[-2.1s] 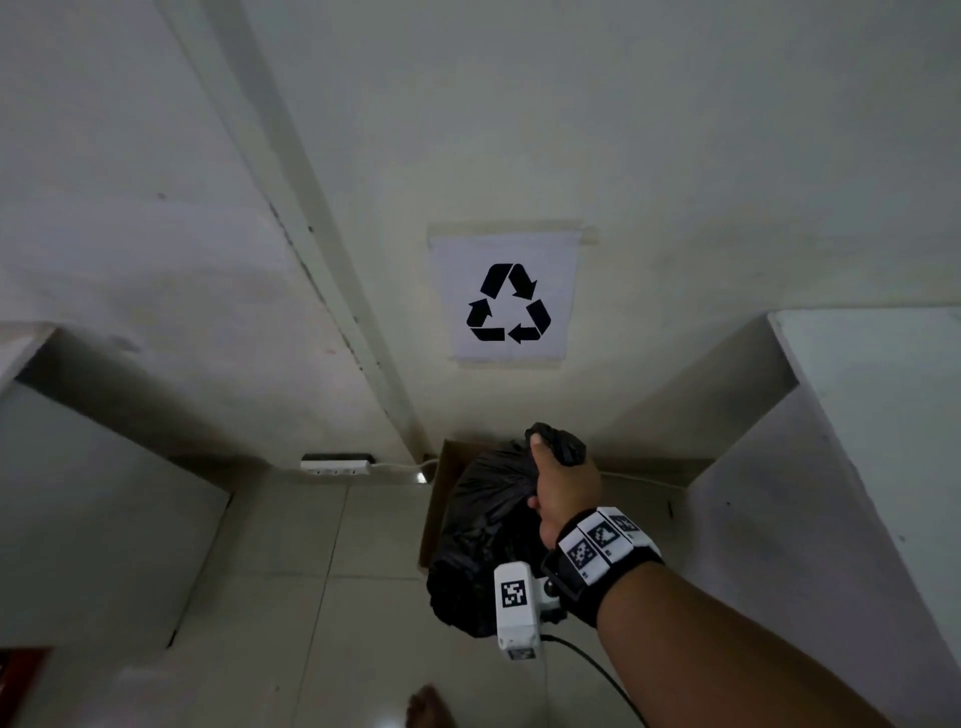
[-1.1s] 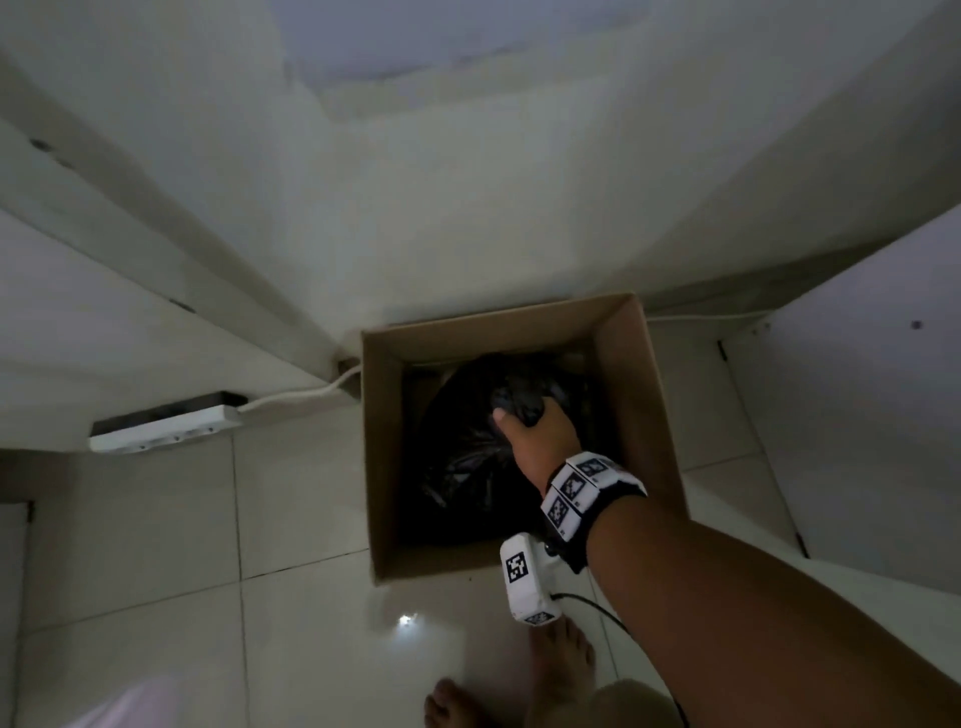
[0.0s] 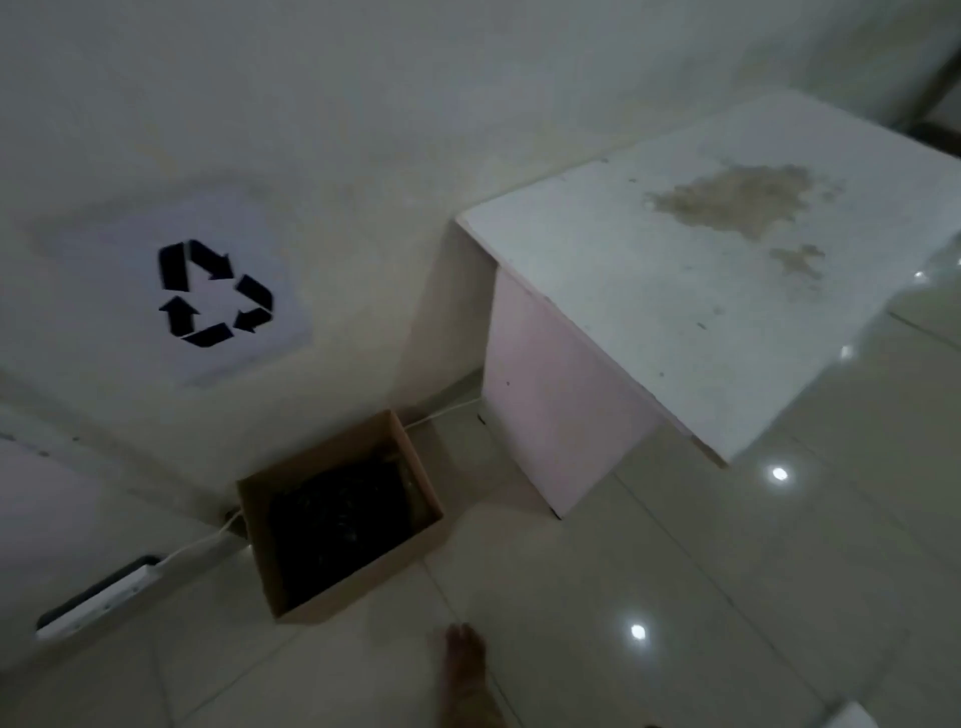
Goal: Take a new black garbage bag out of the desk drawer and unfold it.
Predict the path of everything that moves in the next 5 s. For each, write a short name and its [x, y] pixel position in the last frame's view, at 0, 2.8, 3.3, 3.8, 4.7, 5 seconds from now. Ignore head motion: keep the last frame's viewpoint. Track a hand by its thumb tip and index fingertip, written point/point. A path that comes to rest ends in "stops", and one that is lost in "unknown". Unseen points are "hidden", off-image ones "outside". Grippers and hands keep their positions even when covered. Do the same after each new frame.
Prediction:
white desk drawer: hidden [884, 265] [884, 265] hidden hidden [948, 252]

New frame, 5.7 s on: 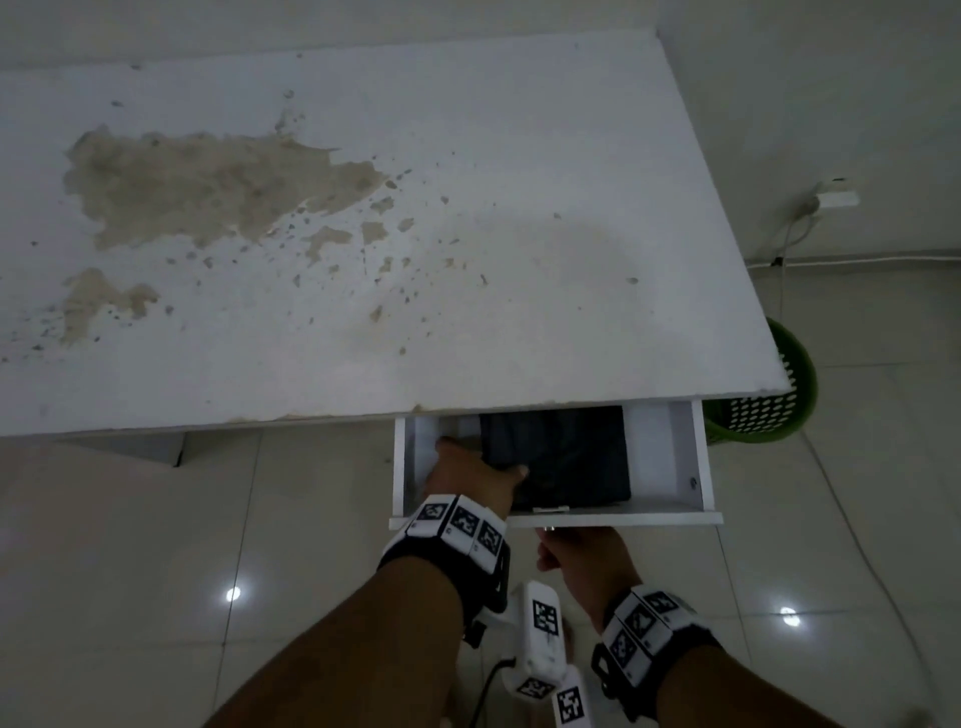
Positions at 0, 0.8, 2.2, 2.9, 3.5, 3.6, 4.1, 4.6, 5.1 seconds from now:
white desk drawer: [559, 480] [562, 429] hidden [446, 387] [446, 387] [446, 387] hidden hidden hidden
new black garbage bag: [556, 458] [326, 362] [649, 469] outside outside outside outside outside outside
left hand: [528, 462]/[478, 454] [320, 419]/[300, 377] [502, 570]/[520, 460] outside/[823, 392] outside outside outside outside outside
right hand: [543, 530]/[539, 553] [541, 474]/[539, 508] [583, 571]/[580, 539] outside outside outside outside outside outside

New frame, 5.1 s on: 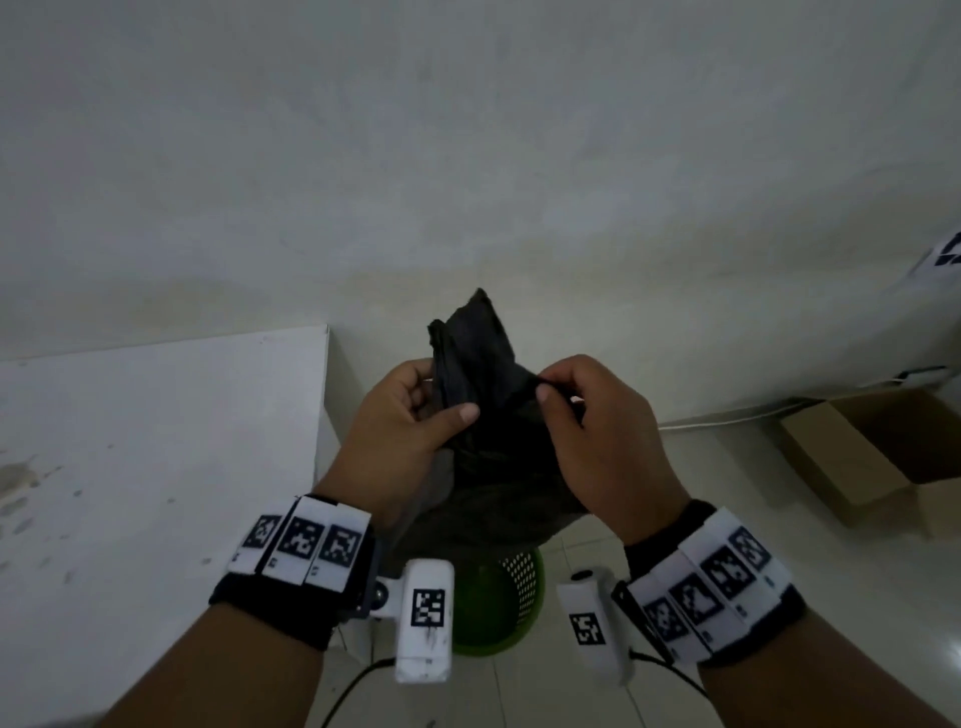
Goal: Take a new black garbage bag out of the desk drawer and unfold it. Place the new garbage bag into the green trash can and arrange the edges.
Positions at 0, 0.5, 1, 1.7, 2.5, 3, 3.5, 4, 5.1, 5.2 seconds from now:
new black garbage bag: [493, 450] [527, 465] [523, 513] [490, 552] [488, 587] [482, 560] [476, 556] [476, 566] [474, 576] [476, 578]
left hand: [467, 406]/[461, 374] [394, 373]/[409, 372] [433, 482]/[441, 500] [505, 557]/[511, 545] [425, 588]/[436, 589] [417, 542]/[424, 523] [443, 514]/[423, 514] [427, 557]/[408, 564] [393, 588]/[399, 583] [403, 583]/[411, 582]
right hand: [547, 383]/[541, 387] [662, 354]/[657, 347] [613, 480]/[596, 469] [522, 545]/[516, 507] [555, 574]/[542, 582] [555, 526]/[539, 513] [540, 517]/[534, 512] [546, 558]/[539, 551] unknown

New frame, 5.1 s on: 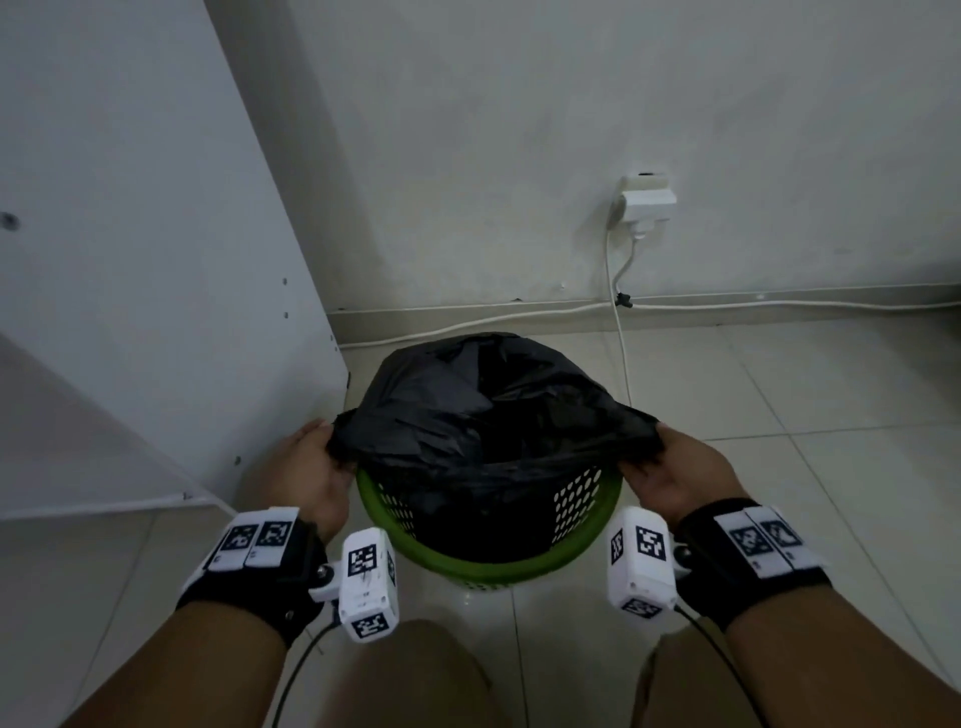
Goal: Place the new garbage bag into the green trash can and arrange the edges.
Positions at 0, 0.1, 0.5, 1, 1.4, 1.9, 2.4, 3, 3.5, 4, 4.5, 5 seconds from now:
new black garbage bag: [493, 428] [497, 428] [504, 446] [509, 405] [510, 433] [505, 407] [504, 430] [501, 424] [505, 428] [505, 425] [498, 421] [496, 429]
green mesh trash can: [490, 495] [490, 495] [490, 495] [490, 495] [490, 495] [490, 495] [506, 494] [505, 475] [507, 441] [507, 431] [499, 424] [498, 428]
left hand: [337, 423]/[351, 420] [356, 417]/[374, 421] [374, 471]/[383, 458] [368, 424]/[375, 407] [331, 461]/[338, 452] [388, 379]/[400, 404] [378, 412]/[413, 434] [397, 484]/[401, 472] [376, 478]/[410, 467] [432, 475]/[432, 482] [442, 498]/[442, 493] [415, 510]/[423, 493]

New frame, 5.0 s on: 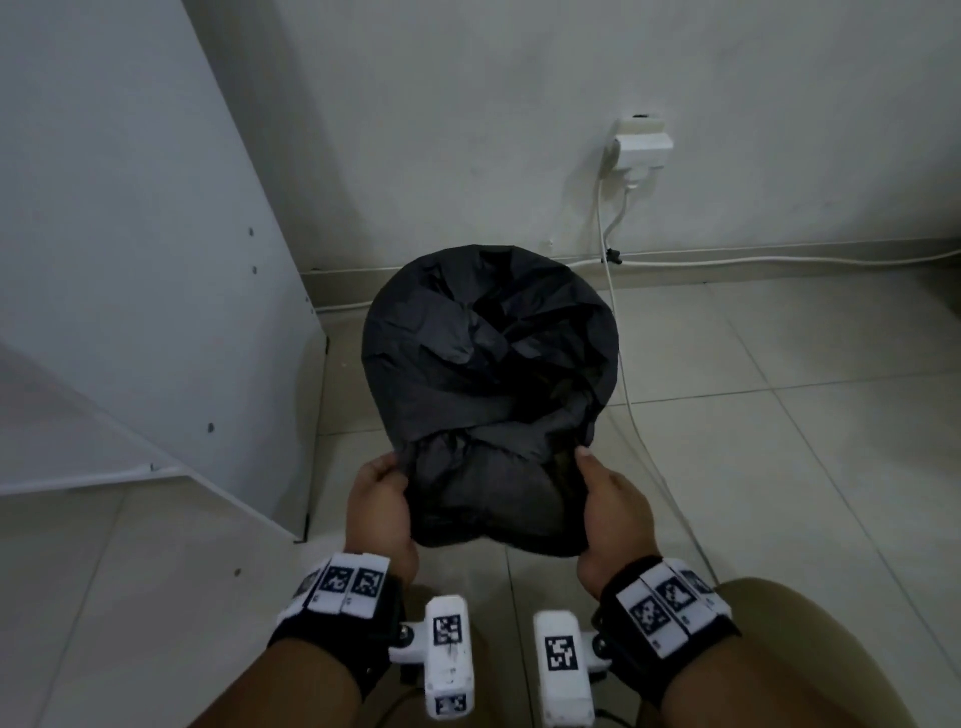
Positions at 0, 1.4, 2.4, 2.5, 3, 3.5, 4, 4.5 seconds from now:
new black garbage bag: [491, 387] [479, 355] [479, 350] [479, 350] [475, 358] stops
left hand: [406, 474]/[415, 457] [485, 482]/[494, 457] [436, 445]/[436, 433] [440, 444]/[436, 434] [431, 475]/[441, 460] [475, 473]/[483, 468] [467, 474]/[480, 467] [441, 471]/[444, 470]
right hand: [577, 452]/[557, 470] [493, 465]/[510, 490] [530, 452]/[519, 456] [533, 456]/[521, 449] [475, 462]/[488, 492] [464, 454]/[451, 464] [481, 466]/[466, 471] [511, 476]/[512, 470]

